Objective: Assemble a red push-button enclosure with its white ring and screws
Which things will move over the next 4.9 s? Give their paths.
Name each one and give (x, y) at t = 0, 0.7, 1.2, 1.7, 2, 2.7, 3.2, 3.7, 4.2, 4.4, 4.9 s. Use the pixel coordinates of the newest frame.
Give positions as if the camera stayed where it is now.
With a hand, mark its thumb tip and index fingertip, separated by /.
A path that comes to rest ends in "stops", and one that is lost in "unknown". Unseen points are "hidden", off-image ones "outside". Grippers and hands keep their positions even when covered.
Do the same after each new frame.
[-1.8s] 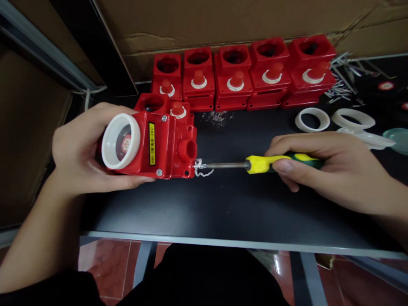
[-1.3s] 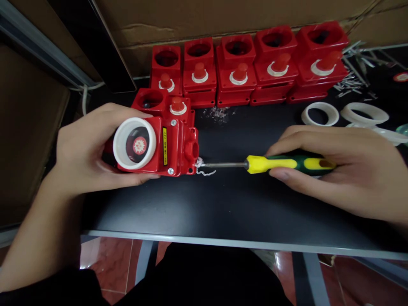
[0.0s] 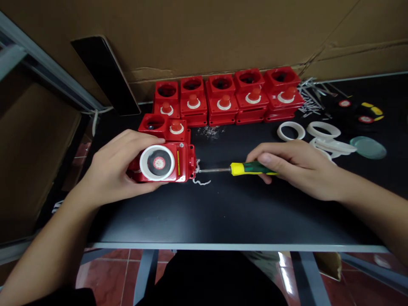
red enclosure with white ring: (164, 162) (159, 154) (161, 157) (160, 154) (159, 152) (160, 153) (158, 151) (159, 156) (156, 147) (154, 145) (152, 146)
green and yellow screwdriver: (243, 169) (242, 158) (243, 162) (243, 156) (244, 153) (245, 160) (242, 152) (243, 159) (243, 152) (242, 145) (242, 145)
crinkled white string: (199, 178) (198, 177) (198, 177) (198, 177) (198, 176) (199, 177) (198, 175) (199, 175) (198, 173) (197, 171) (197, 169)
left hand: (165, 175)/(169, 145) (162, 169)/(159, 141) (165, 171)/(165, 143) (164, 170)/(162, 139) (164, 169)/(158, 138) (167, 172)/(158, 138) (168, 172)/(155, 136) (165, 171)/(162, 139) (164, 167)/(153, 132) (163, 164)/(149, 129) (162, 164)/(147, 130)
right hand: (250, 163)/(253, 174) (249, 167)/(249, 155) (251, 161)/(244, 156) (258, 165)/(257, 148) (257, 159)/(257, 139) (254, 163)/(250, 150) (258, 162)/(261, 141) (275, 136)/(252, 154) (268, 162)/(272, 147) (267, 150)/(271, 137) (277, 133)/(277, 146)

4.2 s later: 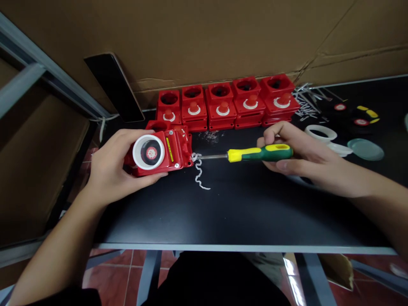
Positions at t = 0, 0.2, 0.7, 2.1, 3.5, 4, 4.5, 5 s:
right hand: (265, 164)/(269, 149) (263, 152)/(267, 141) (271, 136)/(274, 149) (259, 149)/(263, 161) (266, 145)/(260, 159) (263, 151)/(262, 144) (271, 138)/(272, 163) (262, 161)/(264, 142)

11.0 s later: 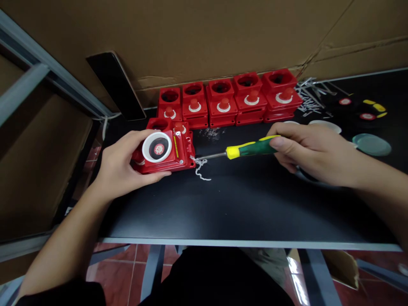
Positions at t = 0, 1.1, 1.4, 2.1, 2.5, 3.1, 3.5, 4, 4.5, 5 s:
red enclosure with white ring: (163, 150) (161, 150) (161, 150) (145, 169) (140, 168) stops
green and yellow screwdriver: (240, 150) (246, 146) (243, 146) (235, 152) (232, 157) (228, 157) stops
crinkled white string: (200, 170) (199, 170) (199, 169) (191, 173) stops
long thin metal screw: hidden hidden hidden hidden hidden hidden hidden hidden (329, 80) (340, 66)
left hand: (171, 172)/(161, 137) (169, 171)/(158, 136) (166, 170)/(156, 137) (144, 181)/(150, 152) (170, 178)/(179, 176) (202, 186)/(200, 195) (203, 192)/(200, 205) (210, 195)/(205, 201) (209, 193)/(215, 193) (209, 194)/(214, 193)
right hand: (265, 139)/(277, 157) (277, 117)/(295, 161) (271, 123)/(289, 161) (251, 152)/(269, 160) (242, 169)/(258, 169) (381, 43)/(382, 60) outside (315, 87)/(320, 77) (316, 85)/(325, 72) (356, 64)/(360, 57)

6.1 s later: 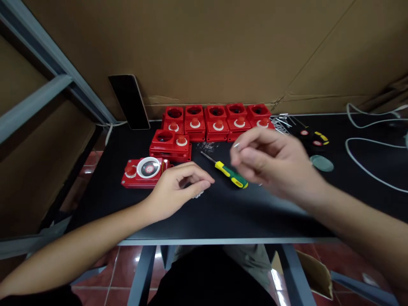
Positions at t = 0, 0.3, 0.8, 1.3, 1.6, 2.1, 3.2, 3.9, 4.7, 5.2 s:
crinkled white string: (199, 194) (198, 188) (189, 183) (188, 185) (188, 185) (196, 185) (212, 166) (217, 159) (213, 184) (213, 182)
long thin metal screw: (238, 147) (221, 170) (214, 181) (212, 185) (212, 184) (211, 181) hidden hidden hidden (211, 193)
left hand: (211, 185)/(211, 187) (211, 179)/(209, 179) (217, 183)/(197, 179) (214, 185)/(197, 182) (213, 185)/(198, 183) (209, 185)/(211, 181) (204, 173)/(197, 182) (202, 182)/(198, 182) (209, 183)/(205, 186) (209, 185)/(209, 188)
right hand: (242, 150)/(246, 148) (221, 173)/(222, 173) (217, 189)/(220, 187) (216, 191)/(219, 190) (216, 191)/(218, 190) (213, 188)/(217, 186) (222, 163)/(231, 160) (218, 166)/(226, 163) (207, 199)/(208, 199) (216, 182)/(218, 182)

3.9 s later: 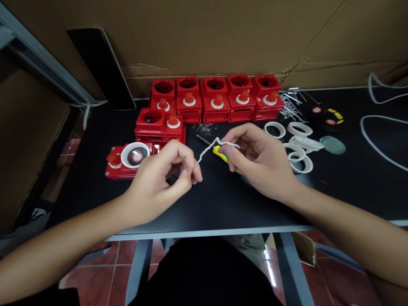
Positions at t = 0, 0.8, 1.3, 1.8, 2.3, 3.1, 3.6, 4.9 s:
crinkled white string: (214, 143) (209, 172) (208, 170) (207, 167) (202, 162) (202, 168) stops
left hand: (196, 172)/(191, 172) (204, 172)/(199, 176) (205, 174)/(204, 177) (203, 173)/(216, 177) (197, 166)/(214, 167) (203, 174)/(209, 174) (202, 176)/(209, 176) (199, 176)/(206, 176)
right hand: (216, 151)/(225, 147) (202, 190)/(203, 189) (212, 170)/(215, 171) (211, 169)/(212, 173) (210, 171)/(211, 173) (206, 184)/(209, 182) (209, 178)/(207, 166) (203, 182)/(203, 168)

